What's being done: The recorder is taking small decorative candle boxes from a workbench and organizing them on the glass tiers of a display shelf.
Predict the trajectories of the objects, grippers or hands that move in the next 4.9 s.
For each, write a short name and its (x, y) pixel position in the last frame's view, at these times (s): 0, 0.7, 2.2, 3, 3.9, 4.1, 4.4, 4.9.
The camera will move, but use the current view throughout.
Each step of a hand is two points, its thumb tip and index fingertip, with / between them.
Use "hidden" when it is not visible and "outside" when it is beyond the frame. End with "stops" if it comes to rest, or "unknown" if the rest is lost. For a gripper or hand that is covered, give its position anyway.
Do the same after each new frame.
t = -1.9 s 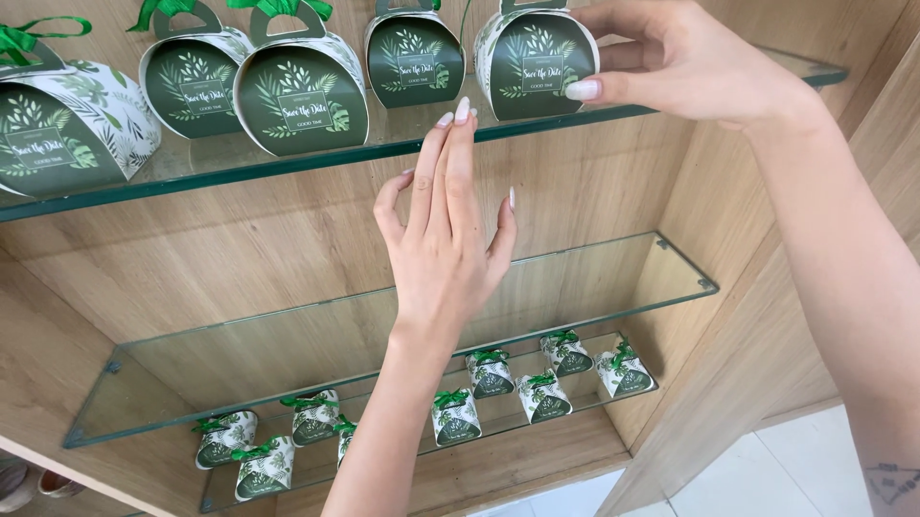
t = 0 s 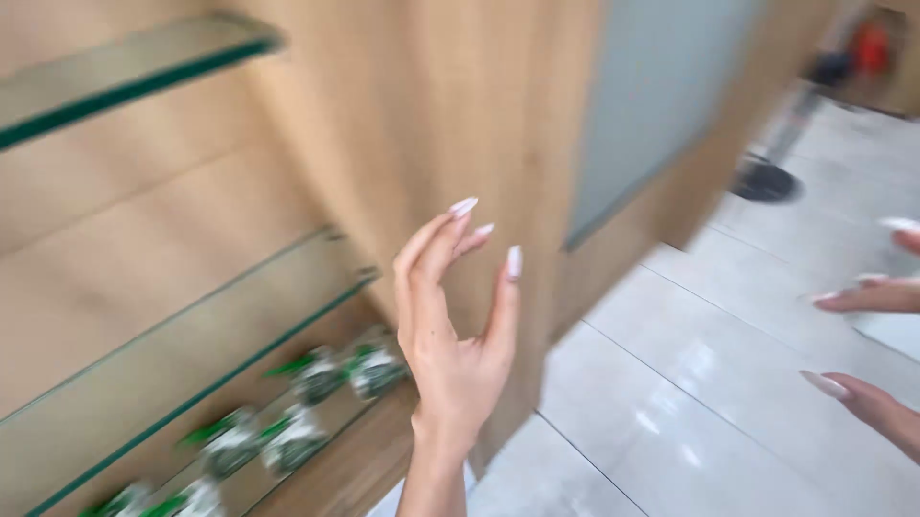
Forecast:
left hand: (506, 269)/(456, 221) (786, 206)/(790, 187) outside outside outside outside outside outside
right hand: (828, 378)/(836, 317) outside outside outside outside outside outside outside

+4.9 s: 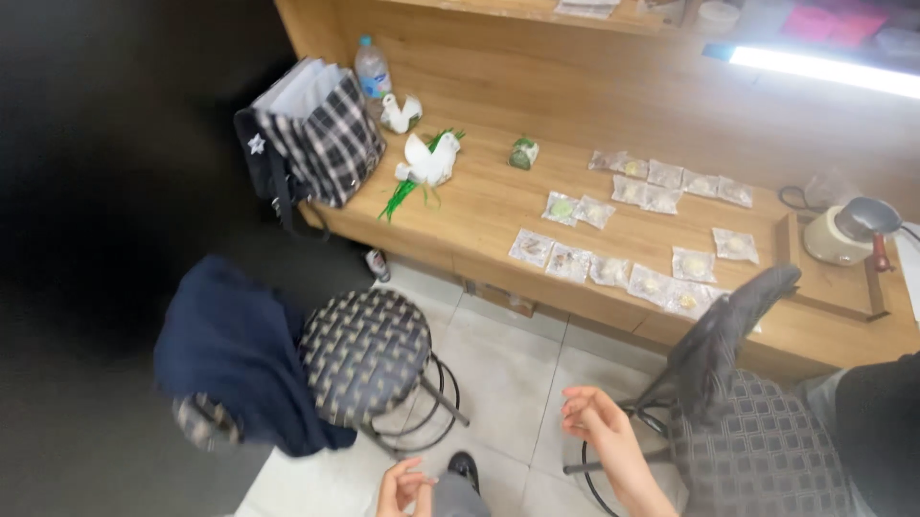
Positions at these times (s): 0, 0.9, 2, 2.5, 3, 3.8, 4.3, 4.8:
green and white leaf-print candle box with ribbon: (523, 154) (523, 154) (519, 154) (530, 160) (521, 163) outside outside outside
left hand: (420, 487)/(410, 462) (445, 198)/(438, 190) (470, 220)/(460, 210) (456, 268)/(444, 258) (450, 313)/(433, 304) (412, 481)/outside outside outside
right hand: (581, 410)/(564, 396) (543, 156)/(542, 155) (523, 156)/(523, 141) (535, 155)/(529, 150) (523, 178)/(522, 172) (387, 496)/(376, 497) outside outside

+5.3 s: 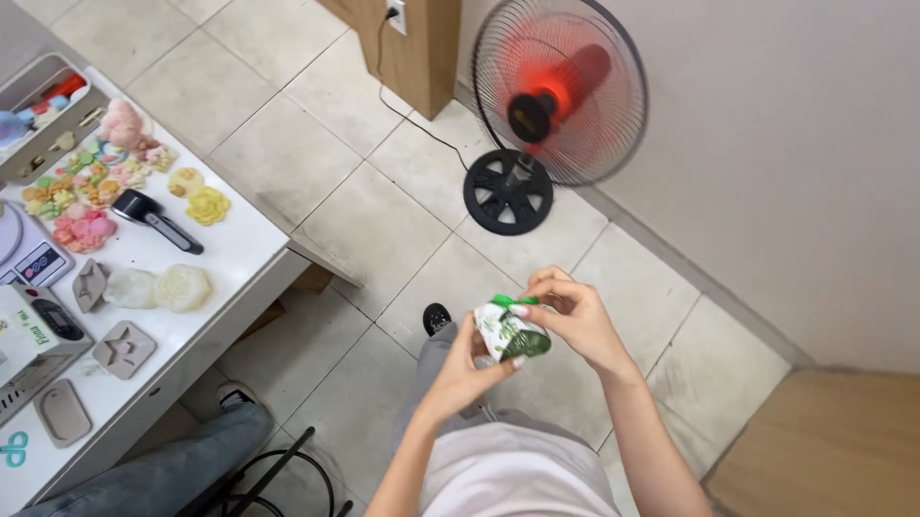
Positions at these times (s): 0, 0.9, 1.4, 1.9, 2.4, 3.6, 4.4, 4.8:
green and white leaf-print candle box with ribbon: (510, 330) outside outside outside outside outside outside outside
left hand: (518, 364)/(500, 318) outside outside outside outside outside outside outside
right hand: (525, 315)/(523, 307) outside outside outside outside outside outside outside

